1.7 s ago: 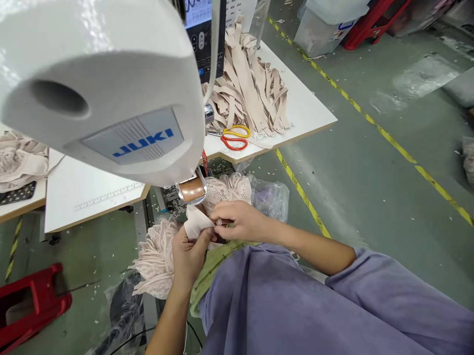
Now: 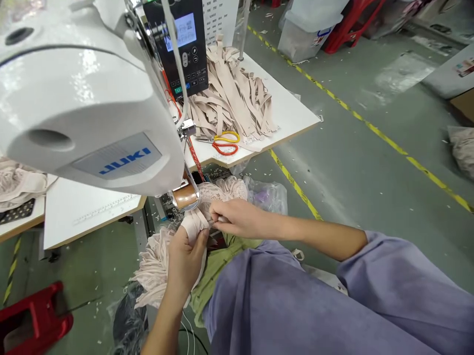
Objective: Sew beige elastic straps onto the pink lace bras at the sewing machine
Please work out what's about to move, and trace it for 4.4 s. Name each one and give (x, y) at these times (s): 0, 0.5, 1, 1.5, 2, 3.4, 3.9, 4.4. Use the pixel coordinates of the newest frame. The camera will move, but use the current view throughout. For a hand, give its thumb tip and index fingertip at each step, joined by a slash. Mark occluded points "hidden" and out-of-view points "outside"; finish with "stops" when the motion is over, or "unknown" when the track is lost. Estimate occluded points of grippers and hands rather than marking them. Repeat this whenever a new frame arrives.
pink lace bra: (197, 222) (199, 221) (194, 221) (195, 239) (181, 207) (186, 194) (182, 207) (190, 202)
left hand: (206, 227)/(208, 218) (208, 227)/(206, 233) (205, 220)/(200, 225) (139, 274)/(157, 219) (191, 223)/(186, 201) unknown
right hand: (218, 223)/(216, 221) (214, 226)/(212, 226) (210, 224)/(209, 224) (199, 224)/(192, 224) (192, 194)/(199, 192) (206, 192)/(195, 194) (180, 173)/(175, 163) (178, 170)/(170, 161)

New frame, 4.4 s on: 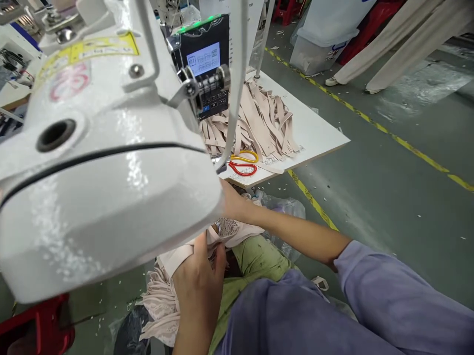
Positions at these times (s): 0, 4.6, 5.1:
pink lace bra: (211, 237) (265, 216) (266, 219)
right hand: (199, 199)/(190, 189) (244, 254)/(242, 250) (245, 254)/(245, 254)

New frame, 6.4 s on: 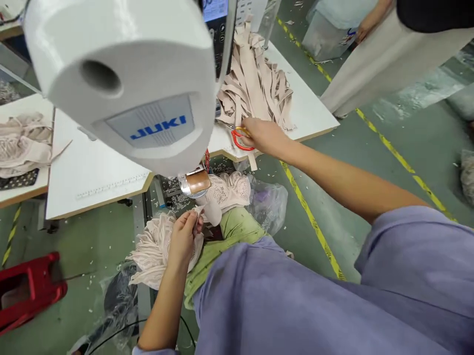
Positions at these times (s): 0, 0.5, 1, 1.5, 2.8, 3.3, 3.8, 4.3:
red and yellow scissors: (241, 138) (233, 223) (240, 225) (226, 223) (239, 129) stops
pink lace bra: (218, 199) (217, 198) (213, 202) (209, 202) hidden (268, 177) (209, 201) (193, 193)
right hand: (244, 139)/(245, 131) (236, 229)/(229, 215) (241, 232)/(233, 218) (225, 230)/(218, 216) unknown

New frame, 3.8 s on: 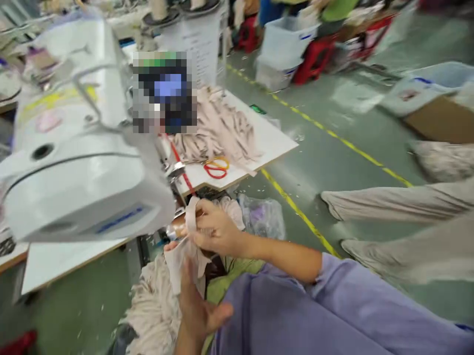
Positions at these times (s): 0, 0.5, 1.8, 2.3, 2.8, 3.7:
pink lace bra: (189, 254) (177, 243) (183, 237) stops
right hand: (186, 238)/(185, 242) (182, 209)/(182, 207) (174, 201)/(174, 202) (175, 201)/(175, 199) (189, 204)/(189, 206) (187, 232)/(192, 221)

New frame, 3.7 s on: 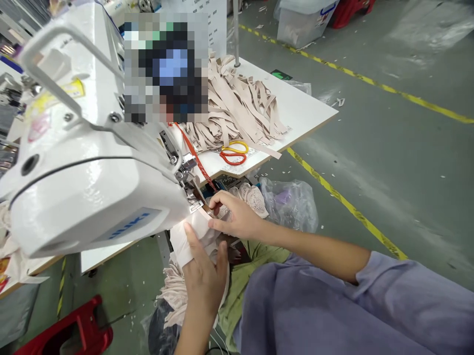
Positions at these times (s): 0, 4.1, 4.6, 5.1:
pink lace bra: hidden (215, 323) outside (239, 264)
left hand: (221, 245)/(185, 225) outside outside (221, 270)/(233, 263)

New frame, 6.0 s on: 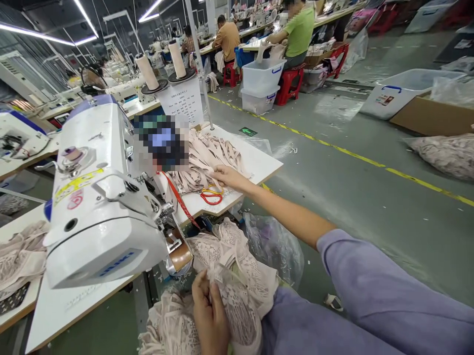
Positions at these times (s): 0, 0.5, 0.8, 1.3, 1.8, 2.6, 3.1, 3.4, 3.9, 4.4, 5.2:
pink lace bra: (236, 281) (228, 304) (217, 296) (197, 273) (196, 287) (195, 280) (196, 276) (195, 277) (197, 270) (196, 274) (196, 275)
beige elastic strap: (212, 174) (222, 253) (211, 268) (187, 250) hidden hidden hidden hidden hidden hidden hidden
left hand: (214, 283)/(210, 275) (208, 279)/(222, 292) (211, 275)/(222, 287) (178, 276)/(178, 262) (180, 278)/(177, 262) (177, 268)/(181, 259) (178, 268)/(182, 259) (178, 267)/(182, 258) (175, 272)/(180, 264) (171, 274)/(176, 266) (174, 276)/(175, 265)
right hand: (209, 175)/(213, 179) (218, 273)/(214, 268) (211, 262)/(209, 279) (183, 243)/(186, 242) (177, 234)/(179, 234) (175, 236)/(176, 234) unknown

